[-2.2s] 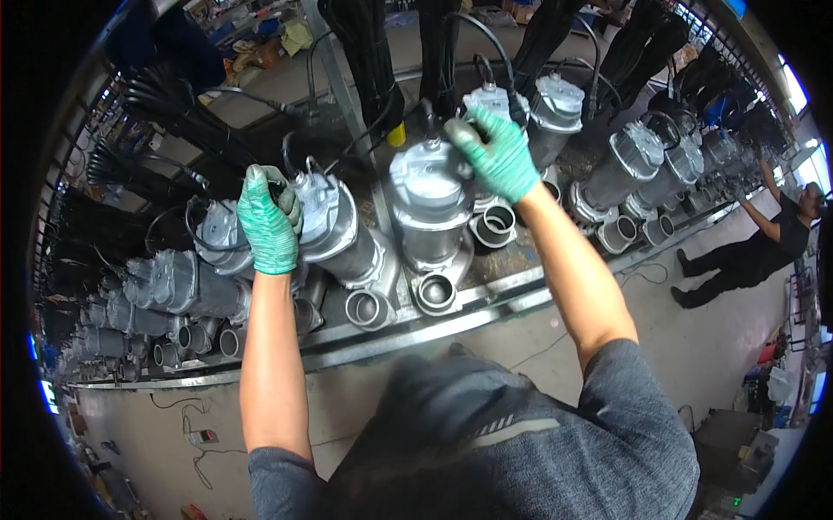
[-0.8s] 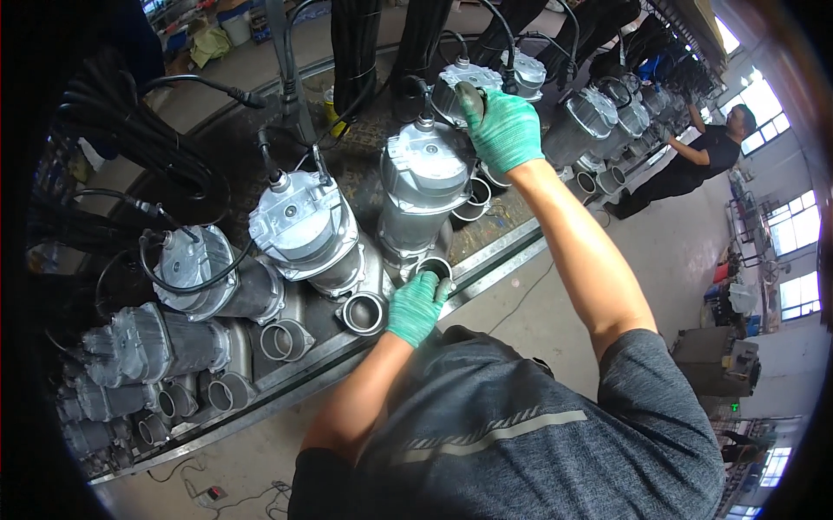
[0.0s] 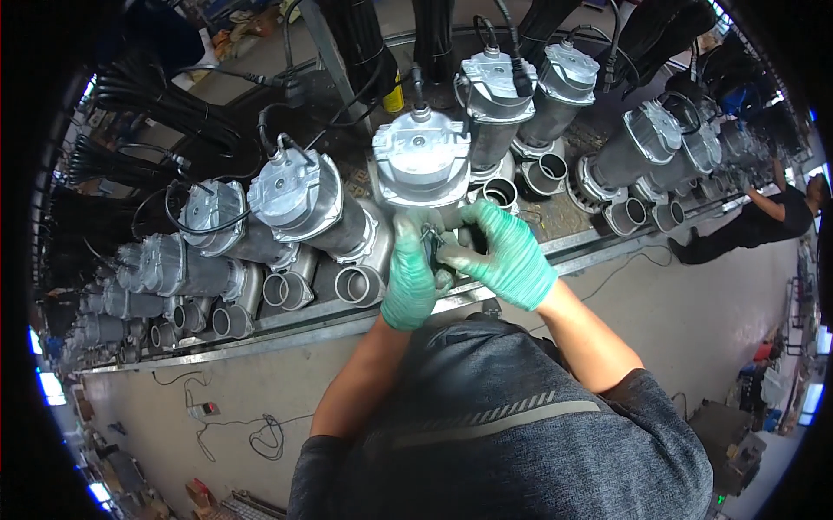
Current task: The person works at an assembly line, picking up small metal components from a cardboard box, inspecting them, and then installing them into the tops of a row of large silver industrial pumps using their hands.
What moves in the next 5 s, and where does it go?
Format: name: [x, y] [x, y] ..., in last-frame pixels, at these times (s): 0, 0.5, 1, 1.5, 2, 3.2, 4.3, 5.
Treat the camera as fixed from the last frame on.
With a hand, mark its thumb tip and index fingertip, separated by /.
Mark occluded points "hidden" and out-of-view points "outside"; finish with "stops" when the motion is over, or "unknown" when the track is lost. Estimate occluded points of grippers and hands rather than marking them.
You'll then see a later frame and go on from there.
small dark hex key: [436, 243] [516, 193] [563, 137] [531, 38] [532, 37] [522, 44] [533, 48] [515, 45]
left hand: [392, 216]/[445, 226] [519, 217]/[524, 233] [512, 169]/[501, 169] [409, 84]/[404, 96] [414, 81]/[410, 96] stops
right hand: [441, 255]/[453, 228] [533, 185]/[524, 188] [564, 144]/[544, 142] [524, 52]/[515, 43] [528, 50]/[515, 46] [520, 56]/[524, 54] [521, 56]/[518, 59] [508, 62]/[523, 63]

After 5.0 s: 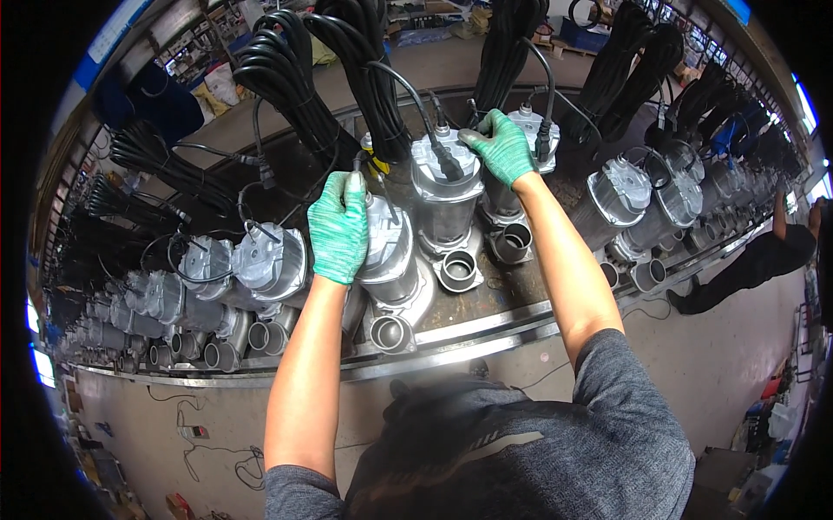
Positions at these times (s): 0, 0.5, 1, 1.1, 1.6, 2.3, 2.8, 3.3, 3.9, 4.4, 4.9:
small dark hex key: [471, 117] [466, 103] [478, 98] [481, 101] [452, 100] [475, 98] [482, 119] [466, 111] [474, 105] [491, 116] [467, 105]
right hand: [464, 136]/[480, 134] [462, 110]/[461, 87] [477, 97]/[481, 92] [483, 106]/[489, 101] [459, 109]/[463, 95] [469, 116]/[470, 95] [480, 115]/[497, 118] [453, 116]/[478, 107] [468, 110]/[481, 100] [506, 102]/[485, 103] [461, 107]/[466, 94]

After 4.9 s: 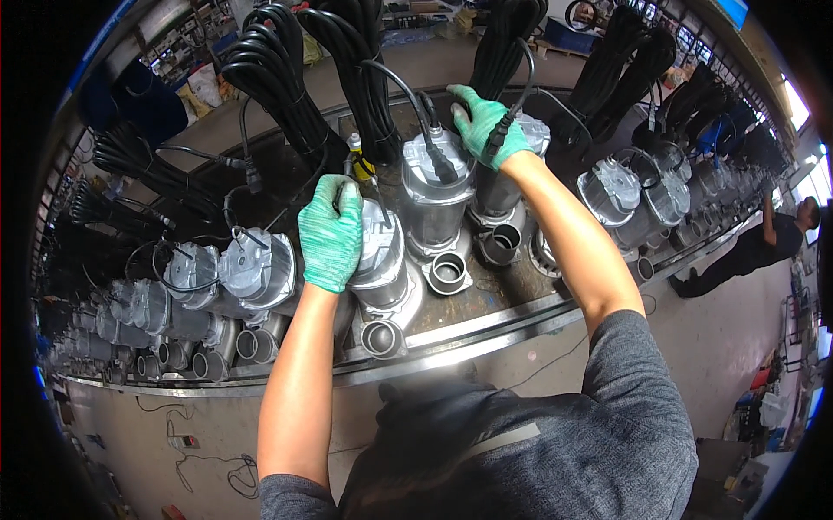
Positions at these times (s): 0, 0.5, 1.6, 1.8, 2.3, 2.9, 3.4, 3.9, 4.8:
small dark hex key: [458, 107] [464, 105] [461, 101] [459, 103] [480, 110] [478, 114] [478, 126] [470, 136] [479, 126]
left hand: [350, 185]/[351, 187] [351, 185]/[354, 187] [349, 186]/[351, 188] [349, 186]/[351, 187] [348, 187]/[350, 189] [355, 207]/[356, 203] [447, 294]/[440, 289] [447, 291]/[441, 286] [463, 289]/[457, 276]
right hand: [452, 109]/[457, 96] [458, 108]/[466, 100] [455, 106]/[458, 90] [456, 111]/[465, 101] [474, 105]/[492, 108] [471, 117]/[480, 114] [476, 123]/[474, 130] [459, 126]/[459, 129] [462, 116]/[479, 123]

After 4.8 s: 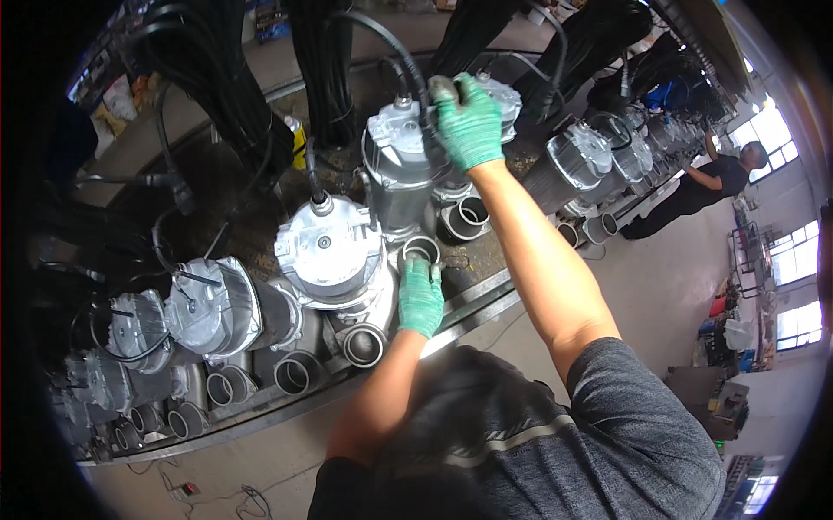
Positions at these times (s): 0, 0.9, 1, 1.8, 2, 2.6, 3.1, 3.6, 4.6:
small dark hex key: [448, 94] [530, 133] [528, 123] [461, 65] [478, 61] [513, 66] [506, 70] [505, 62] [498, 72]
left hand: [434, 271]/[424, 258] [475, 196]/[450, 180] [454, 187]/[436, 183] [283, 189]/[267, 199] [290, 185]/[268, 193] [295, 191]/[283, 201] [302, 192]/[283, 201] [302, 189]/[286, 203] [294, 195]/[285, 207]
right hand: [431, 82]/[445, 90] [533, 141]/[522, 131] [536, 123]/[526, 114] [462, 64]/[457, 58] [477, 60]/[469, 52] [510, 67]/[502, 63] [505, 74]/[500, 67] [498, 70]/[501, 68] [493, 74]/[495, 69]

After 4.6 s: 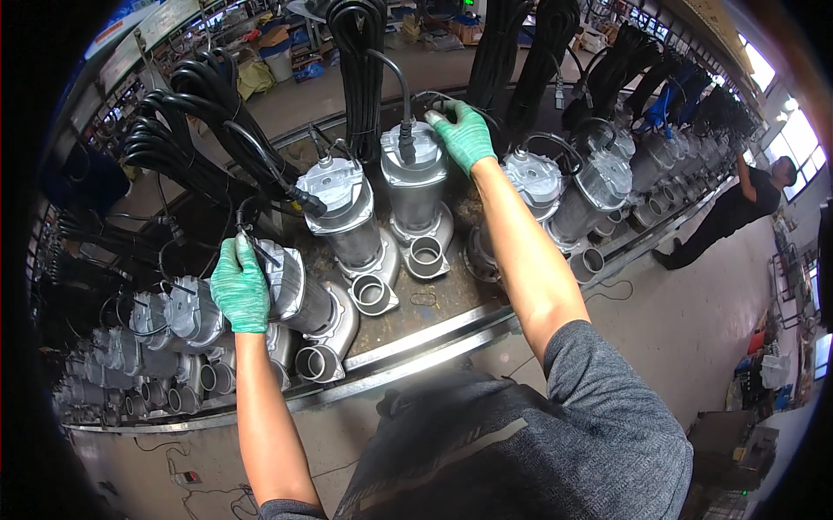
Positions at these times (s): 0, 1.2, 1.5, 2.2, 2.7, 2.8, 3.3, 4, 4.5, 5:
small dark hex key: [437, 112] [427, 107] [432, 99] [459, 105] [456, 99] [474, 101] [464, 92] [464, 103] stops
left hand: [240, 238]/[242, 245] [234, 239]/[234, 242] [235, 239]/[232, 241] [254, 234]/[252, 246] [256, 230]/[256, 243] stops
right hand: [429, 115]/[437, 108] [419, 113]/[436, 120] [426, 99]/[445, 100] [453, 102]/[468, 107] [456, 94]/[454, 101] [476, 94]/[464, 92] [454, 87]/[470, 86] [464, 94]/[477, 93] [460, 98]/[451, 95] [456, 85]/[465, 82]

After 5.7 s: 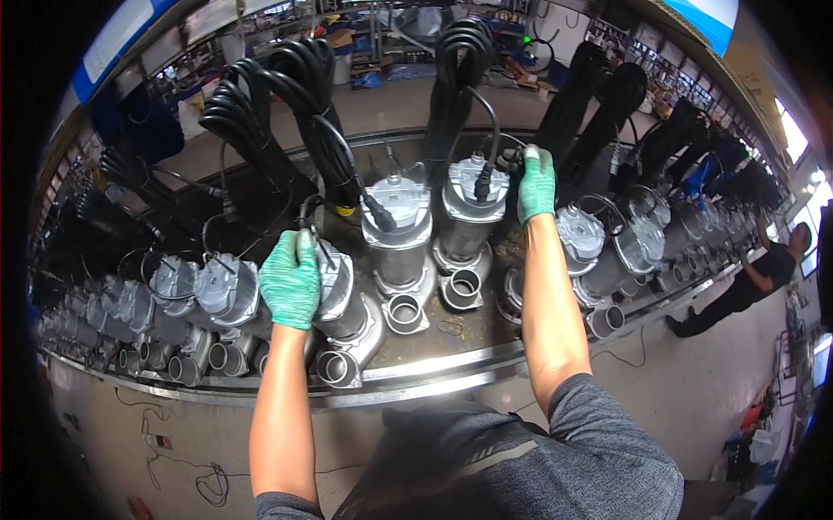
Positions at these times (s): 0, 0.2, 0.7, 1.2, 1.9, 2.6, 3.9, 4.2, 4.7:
small dark hex key: [523, 153] [511, 151] [501, 139] [502, 144] [510, 150] [512, 152] [508, 150] [484, 262] [534, 355]
left hand: [306, 232]/[304, 246] [299, 235]/[300, 246] [300, 235]/[300, 243] [298, 235]/[300, 244] [300, 236]/[301, 243] [364, 286]/[364, 279] [455, 318]/[463, 284] [444, 320]/[452, 287] [445, 319]/[454, 289]
right hand: [530, 147]/[520, 148] [515, 149]/[506, 144] [500, 135]/[509, 142] [498, 147]/[509, 135] [503, 146]/[516, 144] [506, 147]/[521, 163] [509, 143]/[514, 161] [479, 269]/[479, 255] [548, 344]/[524, 357]

